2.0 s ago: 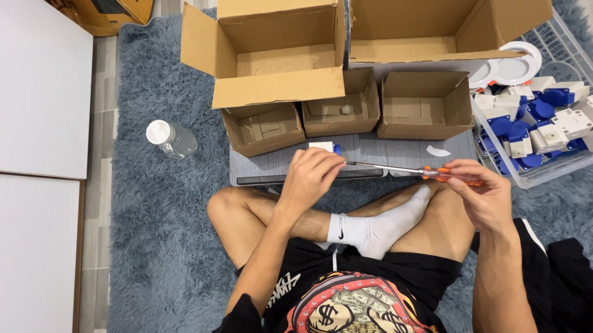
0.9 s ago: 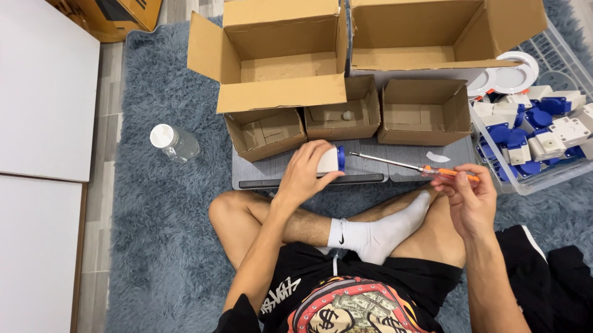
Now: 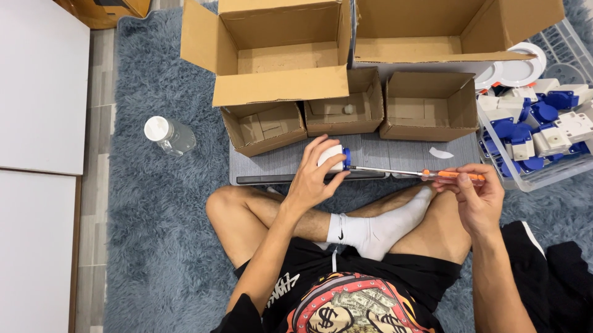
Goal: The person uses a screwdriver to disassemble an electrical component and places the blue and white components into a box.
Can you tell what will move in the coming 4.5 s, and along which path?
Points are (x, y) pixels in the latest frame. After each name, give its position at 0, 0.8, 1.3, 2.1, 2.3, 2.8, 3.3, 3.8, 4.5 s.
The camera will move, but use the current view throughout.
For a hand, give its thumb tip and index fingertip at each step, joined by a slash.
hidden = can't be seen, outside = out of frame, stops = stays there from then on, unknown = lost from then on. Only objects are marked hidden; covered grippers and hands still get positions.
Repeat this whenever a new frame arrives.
right hand: (461, 176)/(461, 172) (447, 178)/(450, 170) (450, 166)/(438, 174) (442, 174)/(438, 175) (441, 181)/(443, 172) (441, 172)/(432, 176) (437, 184)/(439, 168) (441, 179)/(441, 173) (439, 179)/(438, 173)

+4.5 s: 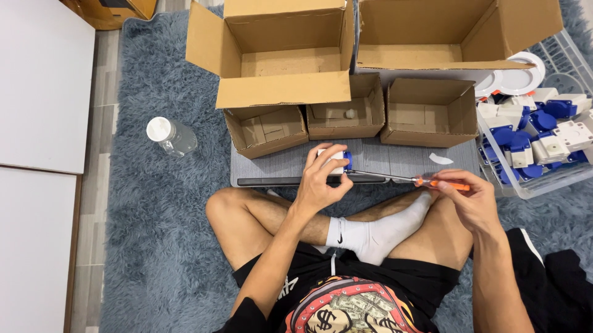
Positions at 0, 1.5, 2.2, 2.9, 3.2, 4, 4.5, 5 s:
right hand: (440, 184)/(439, 178) (440, 187)/(441, 173) (433, 193)/(439, 171) (438, 196)/(443, 193) (442, 197)/(455, 205) (439, 193)/(440, 181) (439, 194)/(440, 182) (439, 189)/(441, 177)

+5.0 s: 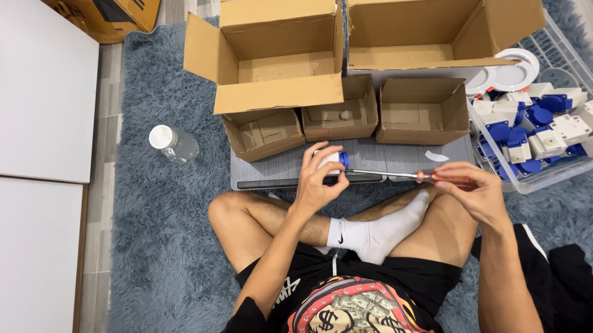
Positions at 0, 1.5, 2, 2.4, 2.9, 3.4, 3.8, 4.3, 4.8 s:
orange-handled screwdriver: (417, 176) (436, 167) (424, 172) (418, 174) (413, 173) stops
left hand: (341, 172)/(342, 171) (351, 173)/(338, 148) (349, 173)/(340, 160) (348, 172)/(344, 159) (348, 171)/(346, 159) stops
right hand: (437, 186)/(438, 174) (477, 173)/(479, 167) (462, 174)/(463, 171) (455, 175)/(456, 172) (449, 169)/(448, 167) (438, 182)/(441, 173) (441, 180)/(444, 170) (441, 177)/(442, 169) (443, 175)/(441, 168)

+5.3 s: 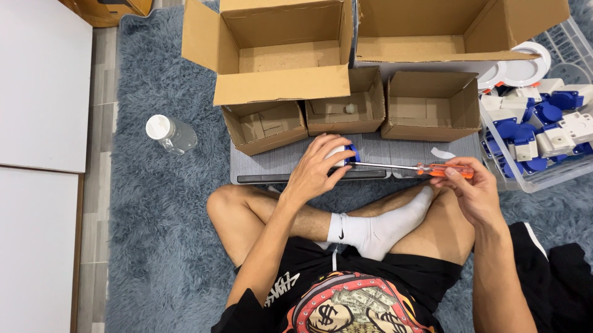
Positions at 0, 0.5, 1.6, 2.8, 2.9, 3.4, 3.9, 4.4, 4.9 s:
right hand: (448, 171)/(446, 164) (449, 170)/(446, 165) (450, 165)/(444, 167) (440, 182)/(445, 170) (440, 184)/(446, 174) (441, 168)/(434, 168) (432, 182)/(436, 162) (441, 174)/(441, 167) (439, 170)/(435, 165)

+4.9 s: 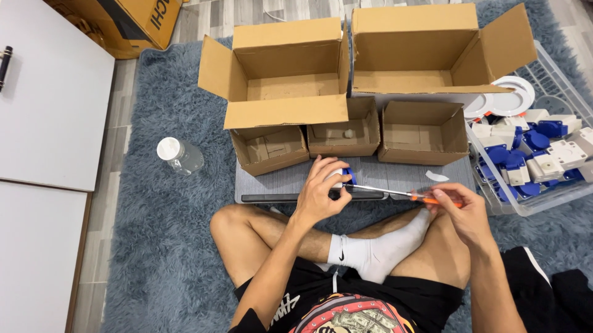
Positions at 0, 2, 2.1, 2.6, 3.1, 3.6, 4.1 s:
left hand: (344, 187)/(348, 181) (348, 186)/(348, 180) (349, 185)/(349, 178) (311, 163)/(310, 161) (321, 176)/(316, 166) (353, 196)/(353, 166) (350, 197)/(348, 167)
right hand: (435, 193)/(432, 189) (439, 208)/(440, 203) (441, 210)/(442, 204) (445, 205)/(446, 199) (441, 200)/(441, 190) (422, 200)/(426, 190) (419, 199)/(422, 191)

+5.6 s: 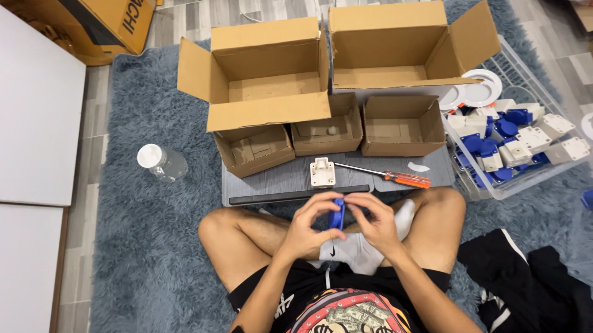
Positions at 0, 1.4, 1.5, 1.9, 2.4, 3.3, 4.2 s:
orange-handled screwdriver: (385, 175) (385, 175) (385, 175) (375, 178) (374, 218) (372, 220) (377, 212)
blue socket front with lid: (337, 214) (295, 221) (295, 222) (300, 220) (312, 212) (315, 212) (316, 216)
left hand: (348, 237)/(341, 209) (277, 218)/(295, 207) (276, 217)/(297, 208) (279, 209)/(303, 204) (292, 199)/(314, 197) (299, 199)/(318, 197) (307, 199)/(323, 204)
right hand: (350, 206)/(345, 200) (359, 177)/(357, 169) (354, 180)/(353, 172) (368, 179)/(362, 175) (367, 217)/(358, 211) (367, 219)/(354, 214) (370, 210)/(353, 210)

